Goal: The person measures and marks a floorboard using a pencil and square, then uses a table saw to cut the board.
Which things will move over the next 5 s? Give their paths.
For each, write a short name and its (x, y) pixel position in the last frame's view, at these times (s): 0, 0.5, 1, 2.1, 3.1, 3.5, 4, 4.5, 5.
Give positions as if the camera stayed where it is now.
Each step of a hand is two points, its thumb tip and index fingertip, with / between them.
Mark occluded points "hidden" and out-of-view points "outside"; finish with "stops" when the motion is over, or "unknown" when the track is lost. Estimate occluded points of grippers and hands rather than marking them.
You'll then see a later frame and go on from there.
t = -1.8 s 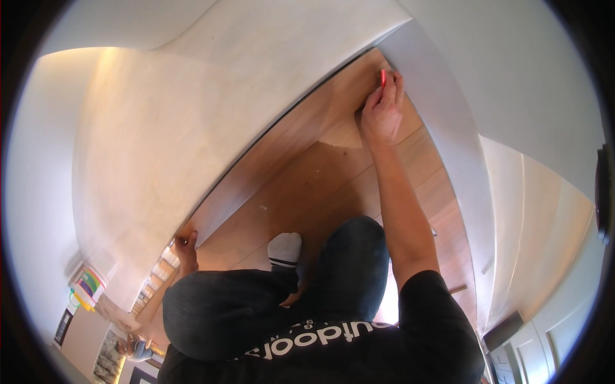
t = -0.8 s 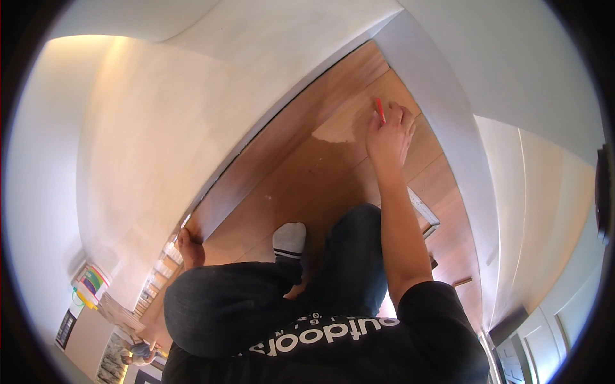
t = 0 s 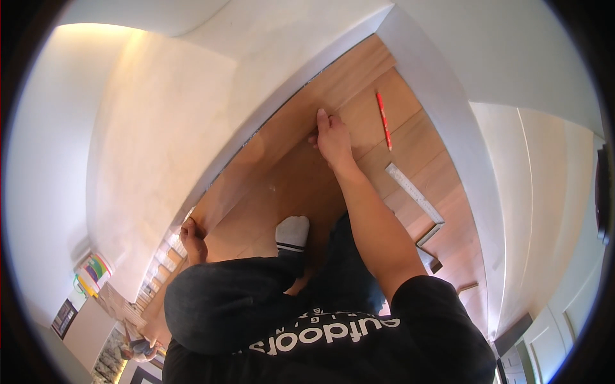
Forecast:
red pencil: (384, 121) (384, 121) (384, 121) (384, 121) (384, 121) (384, 121) (384, 121) (381, 114) (377, 106)
long wooden floorboard: (273, 140) (268, 141) (275, 137) (280, 142) (258, 150) (257, 152) (242, 169) (272, 137) (278, 134)
left hand: (188, 218)/(192, 222) (190, 216)/(196, 218) (196, 211)/(198, 210) (209, 210)/(211, 209) (217, 204)/(214, 195) (228, 221)/(218, 200) (214, 213)/(211, 193) (210, 216)/(206, 218) (213, 224)/(209, 223)
right hand: (322, 109)/(317, 126) (321, 110)/(324, 127) (319, 115)/(320, 127) (335, 108)/(332, 123) (336, 115)/(351, 114) (328, 131)/(345, 130) (340, 135)/(354, 136) (393, 130)/(403, 117) (374, 124)/(379, 111)

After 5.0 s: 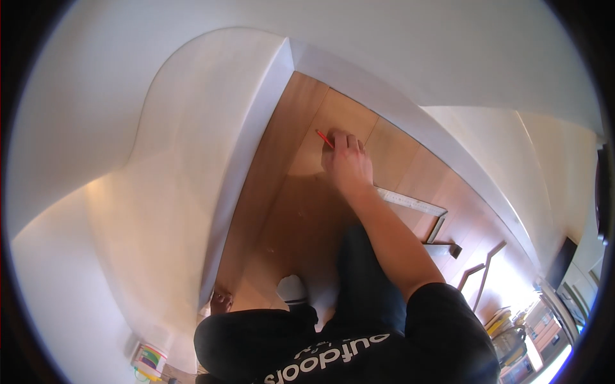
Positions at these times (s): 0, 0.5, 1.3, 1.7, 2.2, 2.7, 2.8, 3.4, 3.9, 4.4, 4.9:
red pencil: (328, 141) (298, 137) (302, 137) (301, 136) (306, 116) (307, 115) (308, 116) (305, 127) (312, 138) (306, 107) (291, 78)
long wooden floorboard: (258, 187) (259, 185) (271, 197) (280, 207) (286, 161) (278, 172) (279, 172) (275, 192) (269, 196) (269, 199) (269, 202)
left hand: (235, 292)/(232, 292) (239, 294)/(234, 291) (304, 204)/(288, 177) (302, 199)/(287, 173) (230, 287)/(225, 284) (234, 279)/(231, 280) (235, 279)/(231, 280) (234, 281)/(231, 283) (235, 284)/(231, 287) stops
right hand: (336, 153)/(336, 138) (317, 149)/(305, 122) (321, 150)/(309, 121) (317, 144)/(305, 113) (318, 118)/(308, 94) (321, 117)/(310, 95) (321, 117)/(310, 95) (319, 125)/(310, 101) (321, 129)/(318, 115) (335, 97)/(331, 90) (323, 57)/(326, 59)

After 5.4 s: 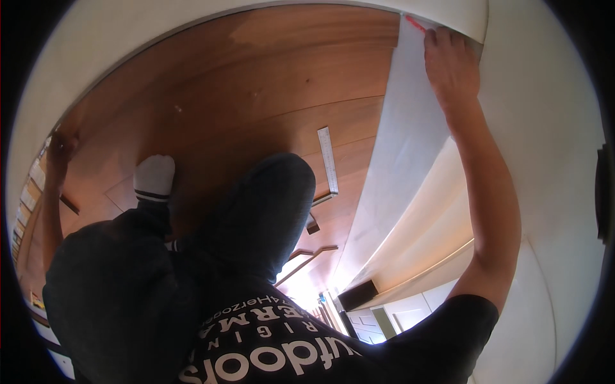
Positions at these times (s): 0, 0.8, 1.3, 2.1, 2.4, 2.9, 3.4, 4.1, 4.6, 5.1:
red pencil: (419, 26) (420, 27) (416, 25) (417, 28) (416, 26) (416, 25) (414, 40) (414, 56) (418, 31) (416, 25)
left hand: (72, 137)/(67, 145) (74, 139)/(68, 134) (73, 140)/(68, 134) (71, 138)/(68, 137) (73, 139)/(67, 132) stops
right hand: (437, 47)/(435, 41) (438, 46)/(438, 43) (436, 46)/(436, 42) (434, 47)/(435, 46) (434, 46)/(435, 46) (434, 46)/(435, 45) (432, 57)/(434, 57) (432, 72)/(434, 70) (439, 51)/(439, 49) (434, 46)/(433, 43)

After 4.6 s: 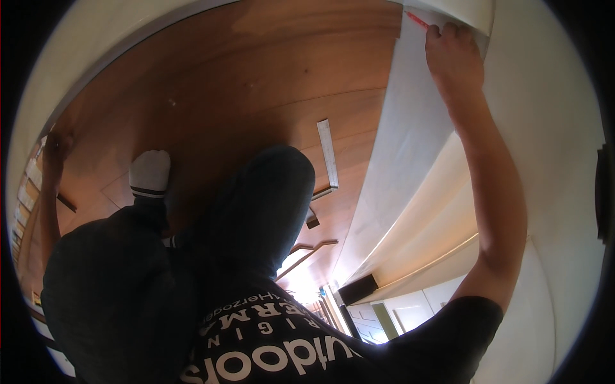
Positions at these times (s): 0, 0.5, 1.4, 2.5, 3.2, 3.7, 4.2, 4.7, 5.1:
red pencil: (421, 22) (418, 16) (289, 143) (104, 143) (49, 145) (50, 144) (52, 145) (55, 140) (54, 140)
left hand: (69, 138)/(64, 131) (69, 138)/(64, 130) (79, 122)/(71, 119) (81, 127)/(72, 113) (86, 123)/(75, 115) stops
right hand: (442, 43)/(442, 41) (438, 37)/(436, 35) (296, 169)/(297, 157) (108, 157)/(109, 134) (48, 152)/(52, 134) (51, 151)/(52, 137) (52, 151)/(53, 137) (55, 147)/(57, 133) (55, 146)/(55, 133)

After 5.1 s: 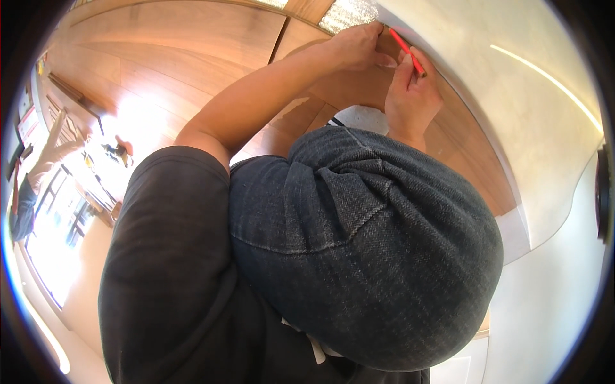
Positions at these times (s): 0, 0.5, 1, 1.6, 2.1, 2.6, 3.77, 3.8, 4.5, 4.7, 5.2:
red pencil: (407, 52) (404, 49) (436, 80) (468, 122) (486, 147) (487, 149) (509, 192) (508, 191) (513, 208) (515, 212) (516, 214)
left hand: (393, 66)/(376, 35) (392, 64)/(373, 35) (393, 63)/(375, 34) (385, 61)/(365, 32) (379, 57)/(359, 29) (378, 56)/(358, 30) (366, 48)/(351, 25) (365, 47)/(351, 25) (353, 39)/(345, 19) (350, 35)/(342, 18) (350, 35)/(340, 19)
right hand: (406, 58)/(411, 51) (404, 58)/(409, 51) (436, 86)/(441, 82) (467, 126)/(470, 125) (487, 153)/(487, 151) (488, 154)/(488, 152) (510, 195)/(509, 193) (509, 194)/(508, 192) (512, 205)/(510, 201) (514, 209)/(512, 205) (516, 219)/(515, 218)

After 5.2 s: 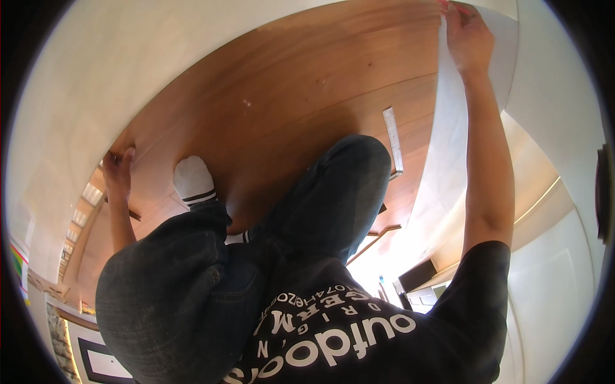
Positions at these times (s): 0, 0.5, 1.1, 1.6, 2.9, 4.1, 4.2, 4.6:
red pencil: (445, 4) (462, 10) (453, 9) (402, 3) (153, 105) (110, 164) (126, 170) (302, 125)
long wooden floorboard: (245, 60) (245, 60) (245, 60) (245, 60) (245, 60) (245, 60) (245, 60) (245, 47)
left hand: (129, 148)/(121, 144) (130, 149)/(120, 143) (131, 148)/(123, 141) (136, 142)/(125, 138) (143, 138)/(128, 137) (142, 135)/(128, 129) (145, 135)/(129, 133) (142, 132)/(132, 135)
right hand: (453, 9)/(451, 9) (468, 14)/(467, 14) (456, 5)/(451, 8) (390, 3)/(395, 2) (154, 108)/(161, 98) (115, 169)/(115, 157) (130, 174)/(130, 160) (316, 111)/(305, 114)

